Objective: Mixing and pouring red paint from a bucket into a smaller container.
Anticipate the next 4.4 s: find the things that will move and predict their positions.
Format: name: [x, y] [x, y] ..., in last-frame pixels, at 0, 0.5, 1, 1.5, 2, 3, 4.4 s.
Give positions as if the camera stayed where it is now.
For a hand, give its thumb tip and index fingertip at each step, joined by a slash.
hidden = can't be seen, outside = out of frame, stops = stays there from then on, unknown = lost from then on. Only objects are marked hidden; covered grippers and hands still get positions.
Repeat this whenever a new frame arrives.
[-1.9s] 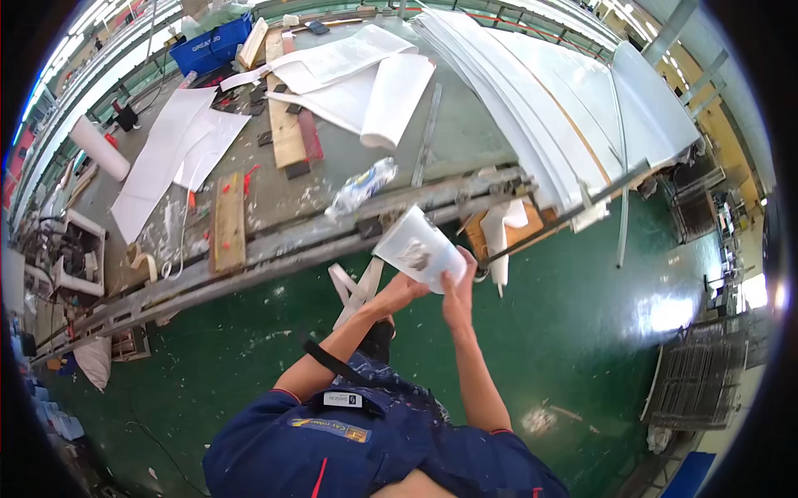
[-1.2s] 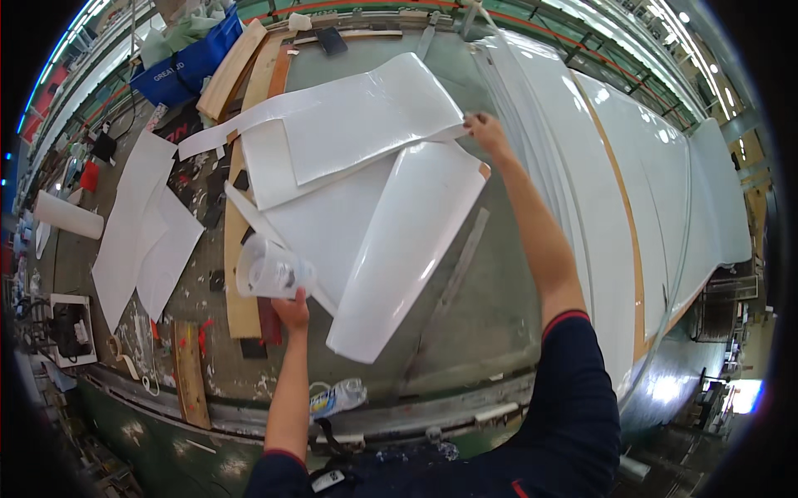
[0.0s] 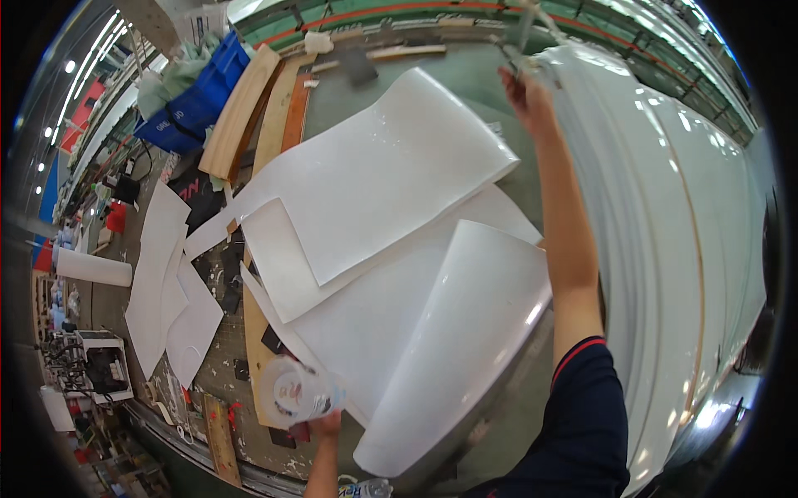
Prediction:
translucent plastic cup: [299, 391] [284, 445] outside outside outside [139, 467] [86, 379]
long metal spatula: [515, 65] [525, 382] hidden outside [160, 468] [108, 406] [69, 350]
left hand: [334, 403]/[310, 385] [315, 470]/[293, 442] outside outside [193, 492]/[192, 493] [137, 469]/[142, 474] [84, 377]/[89, 380]
right hand: [520, 74]/[510, 72] [513, 394]/[509, 376] unknown

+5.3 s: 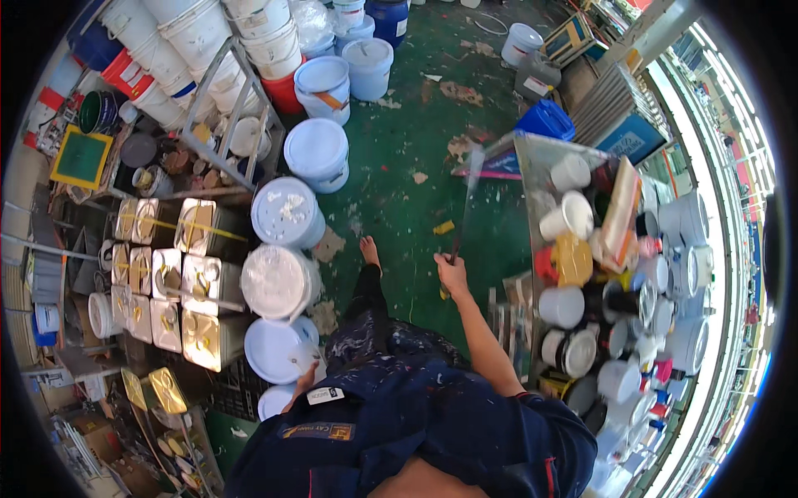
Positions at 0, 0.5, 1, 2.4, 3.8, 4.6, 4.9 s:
translucent plastic cup: [307, 361] [343, 81] [352, 76] outside outside outside outside
long metal spatula: [464, 218] [462, 154] [482, 51] outside outside outside outside
left hand: [316, 357]/[310, 369] [350, 87]/[339, 94] [363, 70]/[356, 88] outside outside outside outside
right hand: [439, 253]/[442, 268] [451, 165]/[454, 173] [481, 44]/[482, 52] outside outside outside outside

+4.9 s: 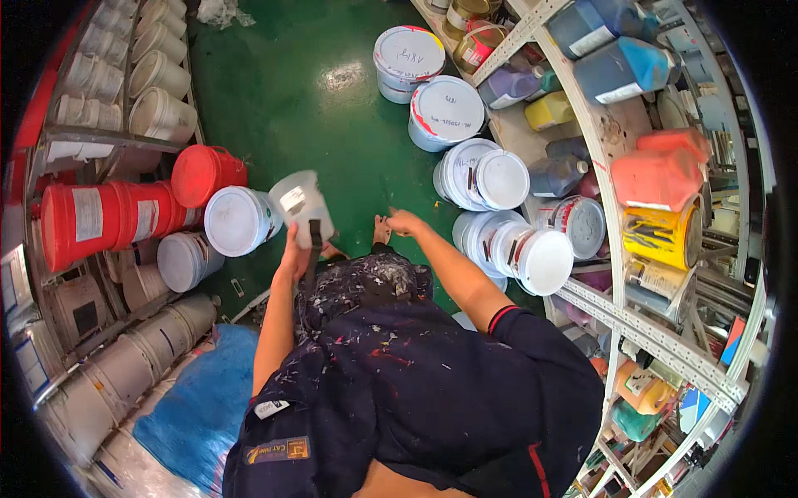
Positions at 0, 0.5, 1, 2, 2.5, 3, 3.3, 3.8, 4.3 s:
translucent plastic cup: [302, 208] [310, 97] [330, 132] [353, 95] [354, 98] [358, 101] stops
long metal spatula: [314, 243] [303, 109] [322, 126] [347, 86] [366, 85] [374, 90] [375, 93] [376, 97] [378, 100]
white bucket lid with red paint smears: [448, 107] [448, 107] [448, 107] [445, 109] [448, 111] [448, 109] [447, 112] [446, 113] [464, 86]
left hand: [292, 224]/[313, 221] [307, 103]/[318, 117] [330, 131]/[330, 144] [350, 99]/[344, 99] [353, 102]/[342, 101] [356, 104]/[345, 103] stops
right hand: [385, 220]/[391, 222] [367, 197]/[375, 205] [349, 209]/[352, 217] [417, 113]/[426, 106] [420, 118]/[429, 105] [416, 113]/[427, 105] [412, 110]/[423, 105] [412, 108]/[419, 105] [446, 96]/[454, 95]

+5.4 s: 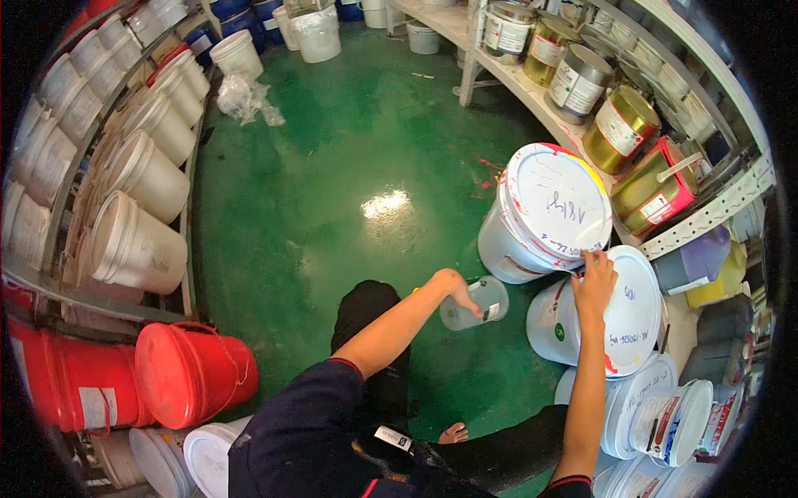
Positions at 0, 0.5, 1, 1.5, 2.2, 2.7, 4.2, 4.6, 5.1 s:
translucent plastic cup: [476, 303] [477, 303] [475, 303] [473, 305] [489, 369] [501, 442] [518, 461] [514, 465] [491, 493]
long metal spatula: hidden [473, 280] [475, 281] [478, 283] [521, 373] [526, 445] [527, 454] [503, 456] [501, 488]
left hand: [480, 322]/[455, 301] [481, 320]/[453, 300] [475, 317]/[444, 302] [472, 317]/[443, 304] [482, 374]/[472, 349] [493, 444]/[493, 425] [502, 471]/[509, 454] [497, 477]/[503, 461] outside/[485, 488]
right hand: [576, 277]/[587, 256] [586, 252]/[598, 244] [529, 217]/[536, 198] [667, 275]/[684, 260] [656, 393]/[652, 333] outside outside outside outside

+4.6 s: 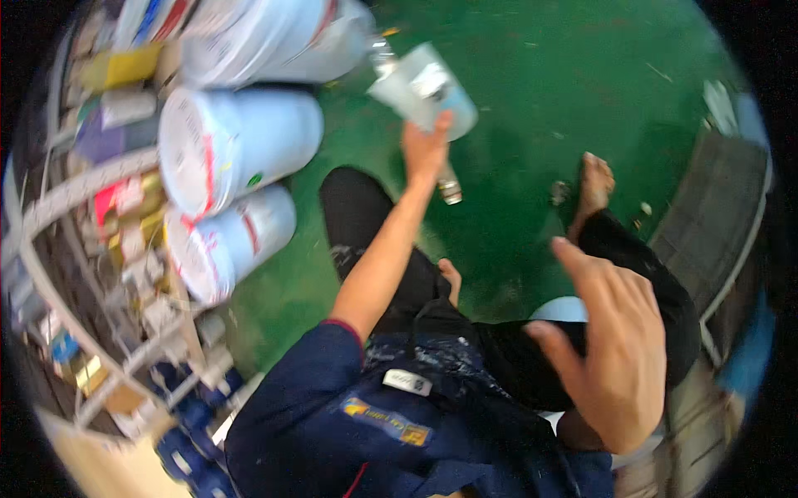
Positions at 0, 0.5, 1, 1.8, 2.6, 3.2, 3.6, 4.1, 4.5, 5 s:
translucent plastic cup: [424, 93] [477, 110] [425, 102] [399, 109] [412, 112] [408, 112] [409, 113] [408, 109] [421, 101] [452, 13]
long metal spatula: [418, 124] [460, 99] [423, 124] [397, 110] [410, 118] [405, 123] [405, 126] [404, 116] [417, 98] [445, 33]
left hand: [451, 112]/[436, 105] [494, 144]/[482, 115] [445, 120]/[440, 117] [421, 134]/[415, 120] [432, 126]/[431, 122] [430, 129]/[428, 123] [430, 130]/[428, 123] [435, 128]/[427, 117] [444, 121]/[433, 109] [475, 35]/[450, 26]
right hand: [551, 333]/[573, 251] [532, 300]/[560, 236] [521, 318]/[551, 251] [523, 332]/[550, 259] [519, 336]/[544, 262] [513, 335]/[544, 265] unknown

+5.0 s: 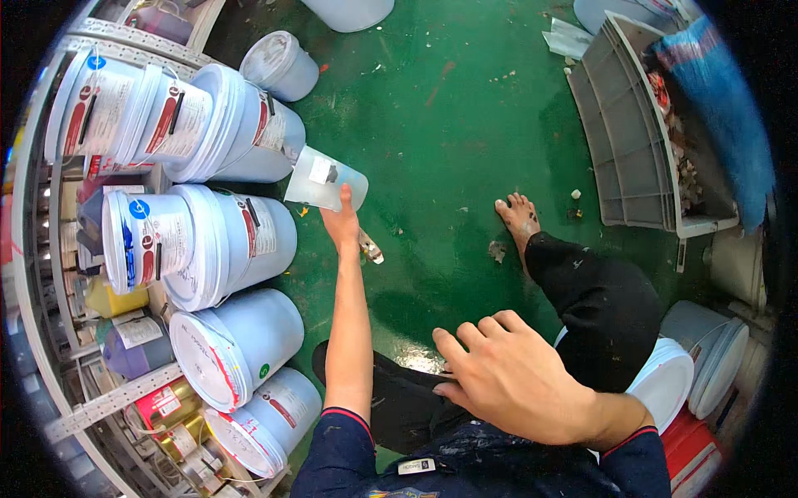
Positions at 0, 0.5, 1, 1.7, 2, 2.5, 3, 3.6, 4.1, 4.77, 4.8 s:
translucent plastic cup: [325, 181] [325, 187] [330, 215] [366, 223] [385, 227] [422, 236] [421, 236] [417, 232] [416, 227] [414, 169] [420, 166]
long metal spatula: [330, 199] [327, 205] [373, 258] [381, 242] [385, 234] [392, 217] [390, 217] [390, 210] [387, 208] [420, 124] [433, 119]
left hand: [347, 189]/[333, 189] [343, 192]/[329, 191] [347, 215]/[355, 221] unknown
right hand: [452, 387]/[460, 344] [456, 386]/[460, 334] [453, 379]/[463, 339] [421, 321]/[440, 306] [412, 330]/[431, 301] [416, 345]/[434, 313] [418, 342]/[438, 314] [642, 361]/[649, 383] [611, 398]/[615, 413] [589, 411]/[601, 418] [588, 411]/[600, 416]

